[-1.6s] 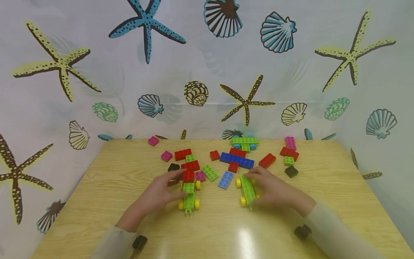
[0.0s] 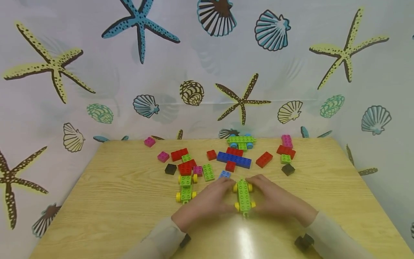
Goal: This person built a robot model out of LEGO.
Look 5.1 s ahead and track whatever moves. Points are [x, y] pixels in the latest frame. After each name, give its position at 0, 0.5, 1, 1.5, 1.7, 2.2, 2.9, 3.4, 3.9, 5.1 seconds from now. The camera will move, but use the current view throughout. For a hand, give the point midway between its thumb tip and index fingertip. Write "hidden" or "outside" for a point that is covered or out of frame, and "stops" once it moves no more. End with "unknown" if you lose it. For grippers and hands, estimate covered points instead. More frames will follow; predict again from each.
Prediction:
green LEGO car base with yellow wheels: [244, 196] [241, 197] [240, 197] [240, 198] [240, 198] [240, 198] [237, 205] stops
pink square LEGO brick: [198, 170] [198, 170] [198, 170] [198, 170] [198, 170] [198, 170] [198, 170] [198, 170] [197, 169] [217, 166]
left hand: [224, 188] [223, 190] [223, 190] [223, 190] [223, 190] [222, 190] [220, 196] stops

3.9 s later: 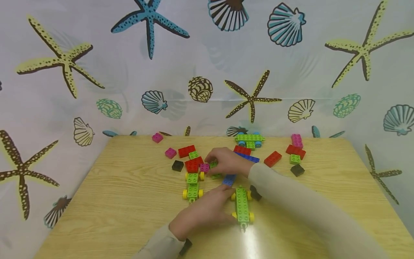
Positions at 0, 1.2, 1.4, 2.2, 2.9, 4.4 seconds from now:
pink square LEGO brick: [205, 168] [225, 165] [232, 167] [243, 188] [243, 195] [242, 196]
right hand: [195, 164] [213, 161] [220, 163] [230, 181] [229, 188] [225, 188]

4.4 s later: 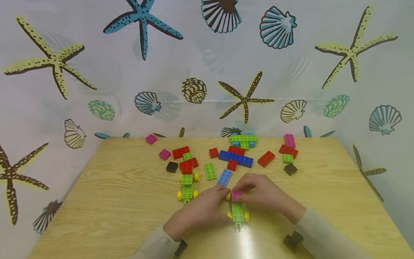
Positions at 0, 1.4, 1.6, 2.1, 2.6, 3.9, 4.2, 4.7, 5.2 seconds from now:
right hand: [220, 188] [220, 189] [220, 188] [238, 172] [244, 160] [201, 162] [198, 165] stops

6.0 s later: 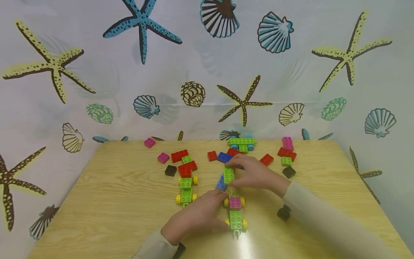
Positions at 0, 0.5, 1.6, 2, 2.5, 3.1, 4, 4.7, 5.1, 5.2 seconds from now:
lime green flat LEGO plate: [229, 175] [235, 194] [236, 201] stops
right hand: [213, 171] [218, 188] [218, 194] [219, 194] [218, 191] [218, 191] [222, 187] [232, 170] [226, 166] [225, 165]

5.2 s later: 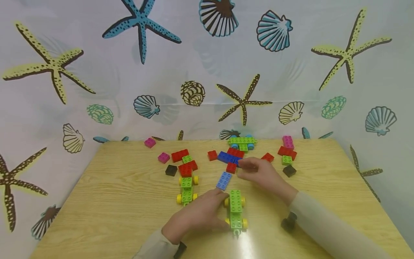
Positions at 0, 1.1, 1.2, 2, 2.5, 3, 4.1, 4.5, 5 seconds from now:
red square LEGO brick: [231, 168] [237, 174] [238, 174] [240, 174] [237, 184] [236, 190] stops
right hand: [225, 164] [221, 166] [222, 167] [224, 170] [222, 177] [221, 183] stops

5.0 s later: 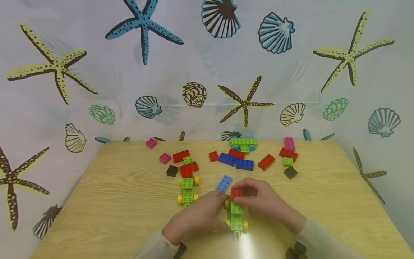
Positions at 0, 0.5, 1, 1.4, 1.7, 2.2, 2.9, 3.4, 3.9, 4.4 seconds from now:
green LEGO car base with yellow wheels: [237, 214] [236, 214] [237, 215] [231, 219] [219, 220] [211, 222] [211, 219] [212, 209] [213, 206] [215, 203]
lime green flat LEGO plate: [237, 205] [236, 204] [237, 205] [231, 209] [219, 210] [210, 211] [210, 209] [212, 199] [213, 197] [214, 193]
red square LEGO brick: [236, 194] [236, 194] [236, 194] [231, 199] [219, 199] [210, 201] [209, 198] [211, 189] [212, 186] [213, 184]
light blue flat LEGO plate: [224, 183] [224, 183] [224, 183] [224, 183] [224, 183] [223, 185] [224, 183] [224, 185] [229, 186] [235, 188]
left hand: [219, 204] [219, 204] [218, 204] [214, 209] [204, 212] [194, 215] [195, 212] [194, 204] [195, 201] [197, 198]
right hand: [220, 185] [225, 199] [224, 204] [219, 208] [209, 209] [212, 182] [211, 177] [211, 178] [221, 177] [224, 181]

